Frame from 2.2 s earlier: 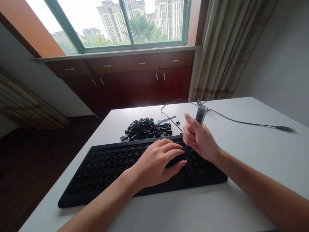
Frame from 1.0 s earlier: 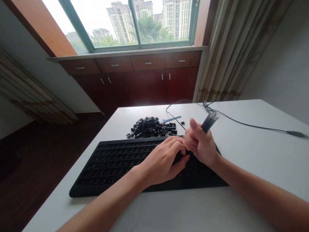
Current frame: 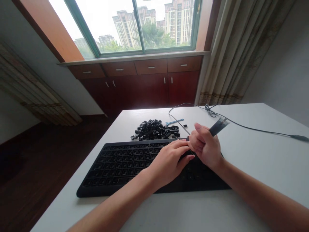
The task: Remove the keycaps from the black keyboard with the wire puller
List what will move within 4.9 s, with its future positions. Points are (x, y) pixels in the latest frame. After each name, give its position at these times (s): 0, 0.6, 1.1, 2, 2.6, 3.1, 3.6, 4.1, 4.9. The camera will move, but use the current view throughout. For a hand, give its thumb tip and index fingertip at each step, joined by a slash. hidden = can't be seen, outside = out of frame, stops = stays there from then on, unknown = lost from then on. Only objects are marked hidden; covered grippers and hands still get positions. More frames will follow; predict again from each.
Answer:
black wire keycap puller: (211, 133) (209, 129) (205, 130) (214, 136) (216, 133) (215, 133) (213, 133) (210, 132) (203, 134)
left hand: (194, 157)/(197, 151) (169, 136)/(172, 131) (192, 161)/(193, 159) (199, 166)/(200, 163) (199, 164)/(197, 160) (172, 138)/(174, 134) (154, 128)/(153, 129) (170, 137)/(169, 135) (190, 164)/(185, 160)
right hand: (195, 123)/(204, 144) (192, 124)/(205, 141) (188, 126)/(201, 141) (201, 124)/(207, 148) (204, 121)/(211, 144) (200, 123)/(210, 143) (198, 124)/(208, 144) (196, 123)/(203, 140) (191, 126)/(197, 142)

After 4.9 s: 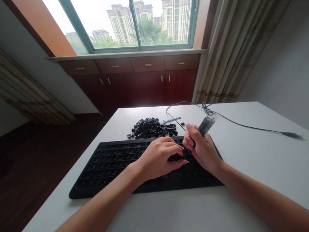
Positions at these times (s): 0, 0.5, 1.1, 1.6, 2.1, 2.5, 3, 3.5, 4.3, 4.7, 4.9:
black wire keycap puller: (201, 131) (189, 124) (201, 130) (202, 130) (199, 122) (199, 124) (198, 126) (206, 133) (208, 132) (213, 126) (202, 123)
left hand: (187, 162)/(183, 158) (184, 157)/(173, 155) (185, 155)/(188, 147) (190, 164)/(190, 145) (189, 160)/(189, 144) (189, 161)/(188, 148) (185, 155)/(183, 150) (190, 162)/(190, 142) (190, 162)/(190, 143) (191, 162)/(188, 140) (191, 163)/(188, 144)
right hand: (188, 124)/(194, 140) (176, 123)/(190, 136) (188, 124)/(199, 141) (186, 124)/(199, 139) (185, 120)/(196, 133) (186, 119)/(196, 133) (182, 122)/(195, 137) (190, 126)/(202, 144) (192, 128)/(204, 143) (197, 122)/(210, 137) (186, 122)/(199, 136)

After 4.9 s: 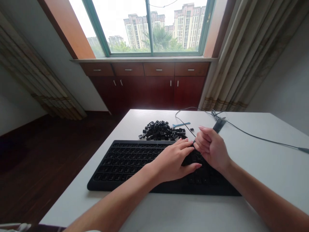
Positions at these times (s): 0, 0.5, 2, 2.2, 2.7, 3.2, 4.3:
black wire keycap puller: (215, 130) (213, 134) (202, 126) (205, 125) (212, 126) (202, 135) (200, 132)
left hand: (201, 168)/(198, 150) (201, 169)/(195, 157) (193, 149)/(195, 150) (194, 150)/(195, 151) (187, 142)/(191, 138) (187, 147)/(193, 143) (190, 144)/(193, 146)
right hand: (199, 127)/(212, 142) (198, 130)/(209, 144) (202, 138)/(197, 115) (198, 132)/(196, 118) (209, 119)/(201, 127) (195, 130)/(198, 141) (192, 138)/(193, 141)

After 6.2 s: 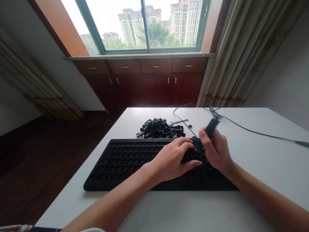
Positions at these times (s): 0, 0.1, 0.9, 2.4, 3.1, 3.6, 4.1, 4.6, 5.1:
black wire keycap puller: (209, 131) (212, 130) (209, 130) (187, 132) (185, 132) (202, 127) (211, 124) (210, 128) (207, 127)
left hand: (201, 165)/(196, 149) (200, 165)/(195, 151) (161, 125)/(162, 124) (185, 135)/(183, 131) (182, 134)/(180, 129) (183, 135)/(185, 131) (190, 146)/(191, 145) (195, 155)/(193, 147) (199, 164)/(196, 154)
right hand: (200, 132)/(200, 135) (206, 128)/(203, 134) (200, 131)/(200, 135) (199, 130)/(194, 130) (188, 140)/(188, 131) (196, 132)/(198, 138) (204, 123)/(201, 128) (209, 120)/(201, 134) (206, 124)/(195, 134)

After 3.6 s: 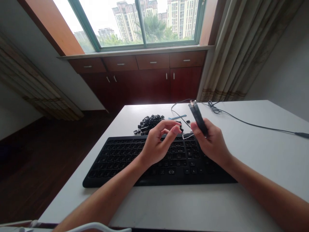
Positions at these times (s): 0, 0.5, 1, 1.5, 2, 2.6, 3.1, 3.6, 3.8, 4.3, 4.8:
black wire keycap puller: (199, 121) (208, 118) (207, 122) (204, 122) (201, 123) (196, 126) (168, 115) (173, 116) (189, 126) (210, 124) (216, 123)
left hand: (179, 130)/(181, 126) (187, 141)/(188, 140) (193, 149)/(191, 142) (196, 158)/(193, 149) (193, 150)/(193, 143) (190, 143)/(187, 134) (180, 129)/(179, 127) (182, 132)/(182, 128) (188, 142)/(187, 140) (188, 145)/(190, 136) (186, 145)/(190, 142)
right hand: (192, 127)/(195, 133) (201, 117)/(198, 123) (206, 115)/(198, 129) (203, 118)/(192, 129) (198, 120)/(188, 131) (188, 130)/(177, 124) (192, 134)/(185, 141) (185, 133)/(177, 125) (185, 135)/(176, 128) (199, 119)/(198, 133) (202, 116)/(210, 134)

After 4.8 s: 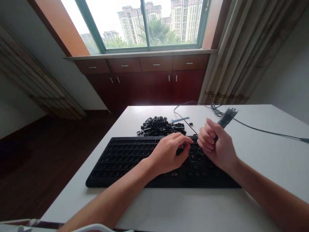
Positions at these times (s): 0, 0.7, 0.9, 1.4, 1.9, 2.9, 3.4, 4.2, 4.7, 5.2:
black wire keycap puller: (220, 126) (205, 132) (210, 127) (211, 123) (233, 126) (228, 133) (218, 122) (218, 132) (216, 131) (209, 135)
black keyboard: (162, 161) (162, 161) (162, 161) (162, 161) (162, 161) (165, 161) (167, 155) stops
left hand: (188, 147)/(193, 144) (190, 193)/(198, 149) (191, 193)/(199, 145) (192, 195)/(199, 143) (142, 145)/(136, 126) (120, 144)/(116, 142) (206, 169)/(197, 148) (200, 174)/(204, 168) (200, 172)/(204, 166) (200, 170)/(199, 169)
right hand: (206, 118)/(214, 137) (190, 132)/(199, 146) (196, 124)/(199, 135) (199, 118)/(205, 134) (219, 129)/(226, 139) (218, 133)/(226, 141) (207, 116)/(214, 135) (211, 123)/(212, 145) (211, 123)/(212, 143) (197, 130)/(205, 151)

